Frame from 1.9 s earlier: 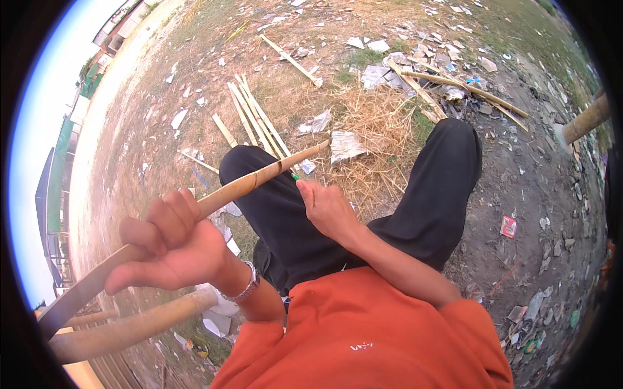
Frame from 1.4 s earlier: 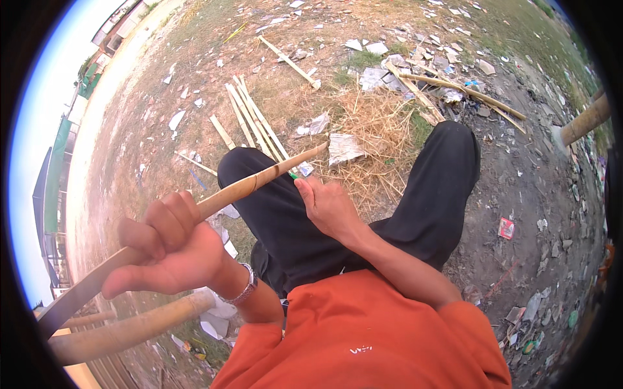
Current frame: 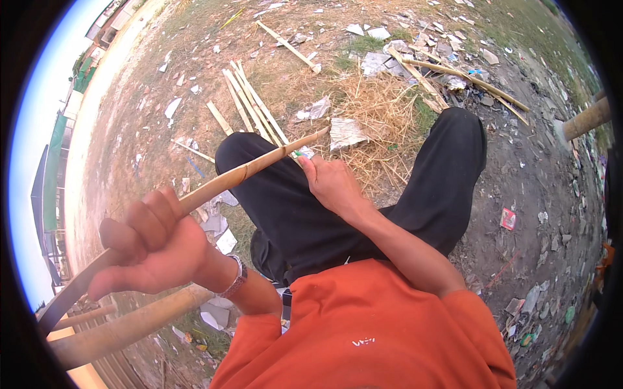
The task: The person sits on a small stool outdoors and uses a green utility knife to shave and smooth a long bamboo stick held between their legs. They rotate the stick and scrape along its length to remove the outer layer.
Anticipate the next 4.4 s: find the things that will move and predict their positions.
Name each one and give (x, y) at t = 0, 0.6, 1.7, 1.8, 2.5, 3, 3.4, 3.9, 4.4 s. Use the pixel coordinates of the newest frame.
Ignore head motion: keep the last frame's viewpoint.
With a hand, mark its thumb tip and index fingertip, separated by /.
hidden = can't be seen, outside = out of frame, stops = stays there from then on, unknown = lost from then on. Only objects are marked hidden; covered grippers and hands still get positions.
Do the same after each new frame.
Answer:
long split bamboo stick: (222, 183) (223, 180) (231, 177) (229, 177) (231, 173) (231, 167) (231, 167) (227, 168) (217, 159)
green utility knife: (297, 154) (300, 151) (282, 158) (280, 159) (307, 150) (313, 145) (306, 146) (343, 150) (275, 151)
left hand: (94, 295)/(137, 250) (92, 293)/(135, 250) (93, 298)/(131, 259) (94, 297)/(131, 260) (89, 290)/(126, 256) (82, 284)/(122, 249) (77, 282)/(119, 242) (76, 279)/(116, 242) (64, 258)/(108, 228)
right hand: (306, 158)/(317, 172) (304, 155)/(313, 170) (292, 158)/(299, 178) (291, 159)/(298, 181) (309, 151)/(317, 176) (315, 146)/(324, 172) (313, 144)/(322, 168) (345, 149)/(352, 166) (291, 150)/(297, 168)

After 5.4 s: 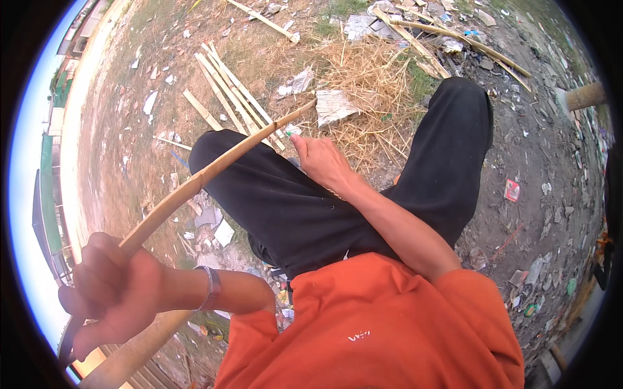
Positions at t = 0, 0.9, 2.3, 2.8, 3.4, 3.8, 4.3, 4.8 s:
long split bamboo stick: (189, 189) (192, 189) (188, 200) (195, 214) (191, 208) (196, 207) (193, 197) (198, 198)
green utility knife: (289, 135) (290, 130) (267, 132) (264, 164) (274, 152) (275, 159) (278, 149) (298, 145)
left hand: (83, 355)/(101, 308) (86, 355)/(104, 309) (91, 358)/(110, 309) (104, 375)/(123, 323) (99, 370)/(117, 317) (99, 371)/(115, 318) (94, 366)/(110, 313) (95, 368)/(111, 314)
right hand: (292, 137)/(300, 155) (300, 134)/(311, 152) (279, 132)/(295, 158) (278, 168)/(295, 185) (285, 161)/(299, 175) (285, 164)/(302, 179) (288, 160)/(299, 175) (297, 149)/(308, 169)

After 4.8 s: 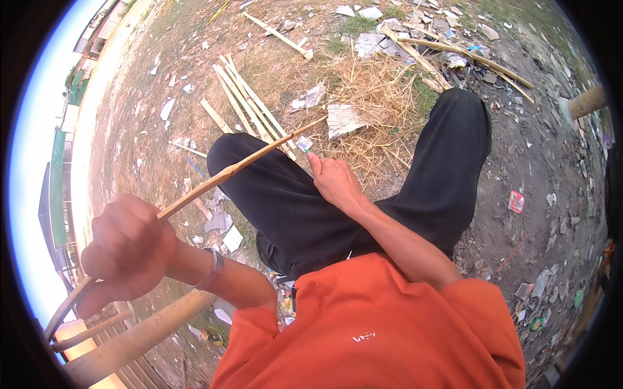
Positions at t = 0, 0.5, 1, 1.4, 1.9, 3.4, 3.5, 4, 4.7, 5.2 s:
long split bamboo stick: (218, 179) (221, 185) (223, 181) (214, 177) (208, 177) (231, 157) (232, 159) (220, 152) (168, 139) (218, 116)
green utility knife: (308, 152) (277, 172) (294, 158) (292, 150) (298, 146) (295, 146) (301, 149) (298, 141) (331, 131) (304, 130)
left hand: (88, 321)/(119, 273) (98, 325)/(125, 277) (93, 313)/(122, 270) (75, 301)/(119, 262) (67, 295)/(113, 249) (65, 288)/(112, 245) (63, 296)/(112, 250) (57, 269)/(105, 230) (37, 173)/(100, 125) (105, 118)/(150, 101)
right hand: (307, 154)/(317, 174) (283, 178)/(304, 190) (296, 166)/(315, 181) (295, 158)/(315, 174) (302, 148)/(320, 160) (302, 152)/(307, 167) (307, 152)/(314, 164) (302, 147)/(315, 160) (333, 135)/(332, 152) (305, 146)/(316, 146)

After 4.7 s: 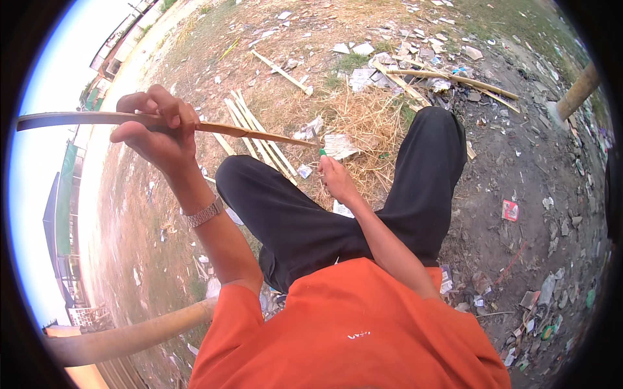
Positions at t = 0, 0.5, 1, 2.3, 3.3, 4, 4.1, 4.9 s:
long split bamboo stick: (202, 127) (232, 122) (245, 122) (215, 134) (208, 127) (226, 100) (236, 98) (238, 145)
green utility knife: (322, 153) (298, 149) (333, 156) (303, 146) (306, 153) (318, 152) (316, 152) (293, 163)
left hand: (114, 123)/(160, 113) (164, 109)/(189, 109) (149, 123)/(189, 119) (148, 121)/(160, 136) (153, 108)/(155, 124) (171, 60)/(185, 83) (174, 64)/(182, 88) (147, 169)/(188, 169)
right hand: (324, 156)/(324, 171) (298, 162)/(308, 163) (332, 162)/(341, 161) (304, 151)/(311, 158) (308, 157)/(317, 161) (330, 165)/(335, 166) (353, 181)/(358, 181) (298, 166)/(305, 171)

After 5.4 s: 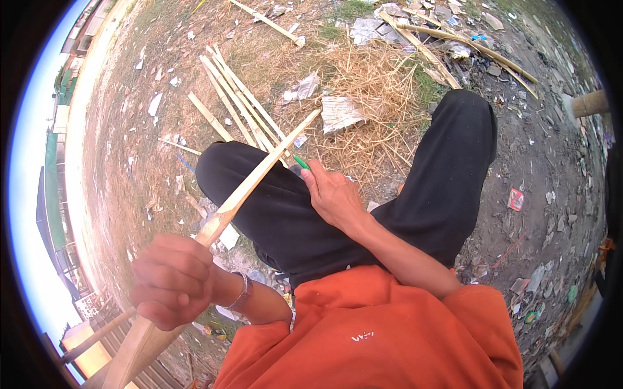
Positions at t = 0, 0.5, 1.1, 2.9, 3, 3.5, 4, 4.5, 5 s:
long split bamboo stick: (222, 218) (213, 191) (200, 200) (206, 214) (209, 214) (212, 209) (216, 207) (213, 206) (207, 211)
green utility knife: (300, 161) (325, 145) (265, 186) (257, 188) (261, 190) (273, 183) (298, 161) (306, 150) (291, 156)
left hand: (138, 313)/(180, 301) (93, 260)/(144, 267) (79, 276)/(132, 253) (93, 287)/(152, 265) (95, 290)/(154, 267) (92, 285)/(158, 265) (87, 276)/(153, 259) (93, 275)/(153, 259) (98, 279)/(154, 264)
right hand: (309, 172)/(315, 169) (326, 151)/(332, 153) (279, 207)/(293, 205) (278, 204)/(295, 218) (278, 205)/(295, 218) (289, 194)/(303, 211) (310, 171)/(318, 186) (314, 156)/(322, 170) (304, 162)/(316, 175)

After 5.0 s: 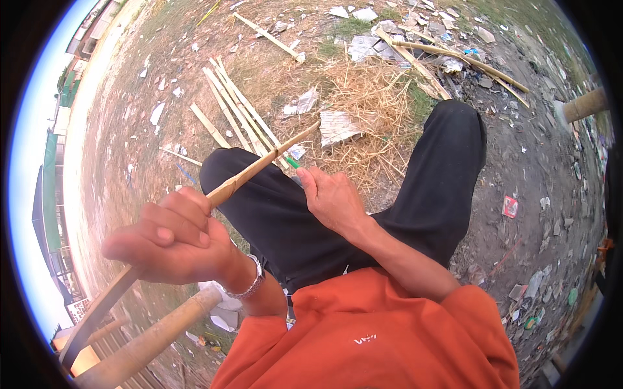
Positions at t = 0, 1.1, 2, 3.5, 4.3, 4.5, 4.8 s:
long split bamboo stick: (220, 194) (216, 203) (211, 203) (207, 188) (201, 184) (184, 183) (176, 183)
green utility knife: (292, 162) (279, 171) (284, 174) (294, 158) (292, 145) (284, 145) (286, 142)
left hand: (105, 248)/(163, 242) (119, 287)/(164, 265) (115, 275)/(160, 257) (96, 229)/(145, 224) (89, 219)/(138, 220) (81, 203)/(123, 209) (79, 188)/(121, 195)
right hand: (304, 168)/(315, 182) (289, 169)/(309, 197) (289, 190)/(301, 186) (296, 169)/(306, 173) (294, 156)/(303, 159) (287, 154)/(297, 158) (289, 151)/(301, 154)

